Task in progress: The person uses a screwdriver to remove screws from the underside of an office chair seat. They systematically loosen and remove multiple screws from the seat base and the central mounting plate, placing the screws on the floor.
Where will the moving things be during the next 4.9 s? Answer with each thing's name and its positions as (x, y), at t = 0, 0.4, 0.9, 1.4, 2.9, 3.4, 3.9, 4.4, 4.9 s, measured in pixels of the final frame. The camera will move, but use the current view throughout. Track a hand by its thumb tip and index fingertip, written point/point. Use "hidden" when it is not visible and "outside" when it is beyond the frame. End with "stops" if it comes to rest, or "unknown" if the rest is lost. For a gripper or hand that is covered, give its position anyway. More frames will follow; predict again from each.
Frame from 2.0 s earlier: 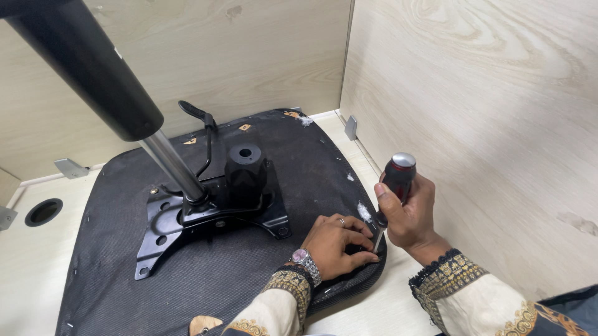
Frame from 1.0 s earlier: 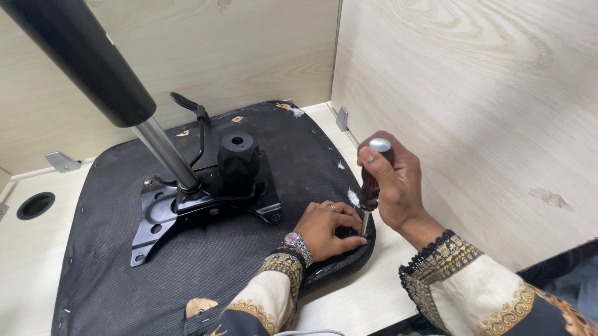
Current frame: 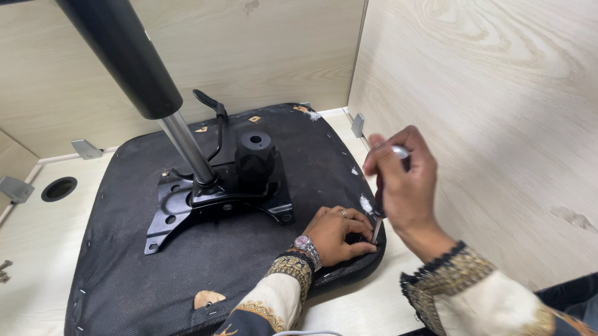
red and black screwdriver: (384, 191) (393, 198) (386, 190) (387, 193) (383, 191) (384, 186) (371, 190) (363, 193) (384, 190)
right hand: (374, 136)/(377, 153) (400, 151)/(398, 170) (389, 150)/(380, 159) (398, 151)/(385, 147) (400, 137)/(385, 146) (410, 116)/(402, 127) (380, 133)/(371, 136) (351, 143)/(369, 140) (410, 134)/(396, 143)

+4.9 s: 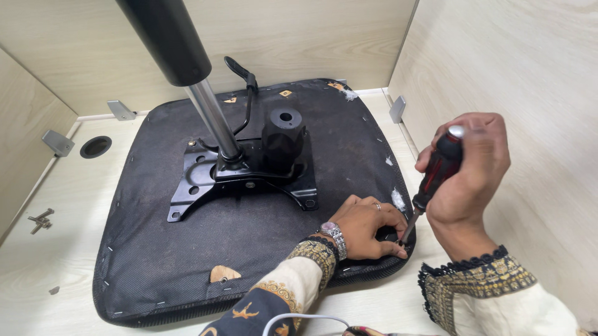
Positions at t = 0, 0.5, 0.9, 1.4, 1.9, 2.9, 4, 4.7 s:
red and black screwdriver: (432, 182) (423, 183) (414, 191) (427, 187) (422, 156) (378, 158) stops
left hand: (405, 258)/(397, 241) (406, 259)/(402, 240) (404, 256)/(396, 238) (409, 258)/(401, 240) (410, 259)/(401, 238) (410, 263)/(401, 239) (411, 262)/(397, 241) (414, 258)/(410, 245)
right hand: (477, 120)/(455, 129) (460, 121)/(427, 134) (402, 145)/(416, 141) (457, 123)/(425, 131) (399, 144)/(405, 157) (367, 161)/(374, 151) (368, 163)/(372, 156) (367, 163)/(373, 156)

